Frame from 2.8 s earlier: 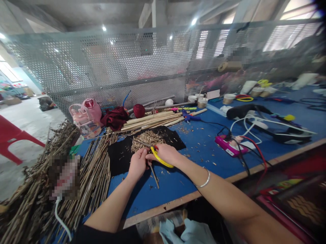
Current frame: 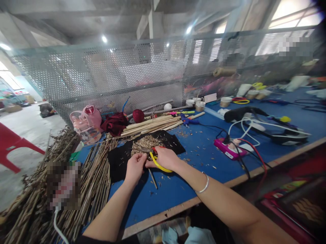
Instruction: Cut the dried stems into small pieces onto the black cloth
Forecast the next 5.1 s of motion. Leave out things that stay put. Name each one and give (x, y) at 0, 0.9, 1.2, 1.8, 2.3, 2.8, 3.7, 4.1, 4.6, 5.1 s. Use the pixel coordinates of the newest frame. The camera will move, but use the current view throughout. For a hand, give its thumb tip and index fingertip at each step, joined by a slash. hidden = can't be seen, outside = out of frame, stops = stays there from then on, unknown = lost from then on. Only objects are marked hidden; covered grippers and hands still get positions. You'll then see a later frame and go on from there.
dried stem: (152, 176) (152, 175) (153, 175) (150, 174) (150, 172) (152, 174) (150, 173) (149, 172) (145, 173) (150, 171)

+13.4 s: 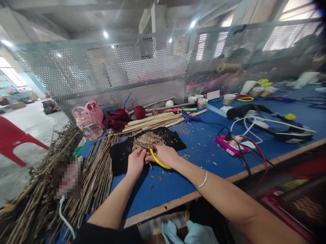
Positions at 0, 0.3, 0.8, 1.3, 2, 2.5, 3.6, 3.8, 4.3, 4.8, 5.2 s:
dried stem: (150, 165) (149, 164) (149, 162) (149, 163) (149, 163) (146, 157) (147, 154) stops
left hand: (149, 149)/(148, 152) (148, 148)/(148, 150) (146, 147)/(146, 146) (149, 149)/(149, 150) (148, 149)/(148, 149) (146, 147)/(147, 146) (148, 148)/(150, 153) (148, 148)/(150, 153) (148, 148)/(150, 152) (147, 148)/(149, 153) (146, 147)/(147, 151)

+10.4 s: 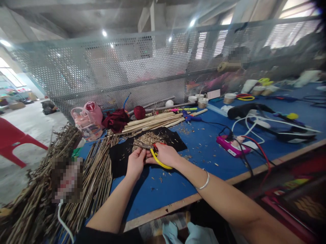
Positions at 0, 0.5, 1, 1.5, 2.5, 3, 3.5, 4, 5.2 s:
left hand: (148, 149)/(149, 151) (148, 150)/(148, 154) (146, 148)/(146, 149) (144, 148)/(144, 146) (147, 149)/(146, 149) (146, 149)/(146, 149) (142, 147)/(142, 145) (144, 147)/(145, 150) (145, 148)/(146, 150)

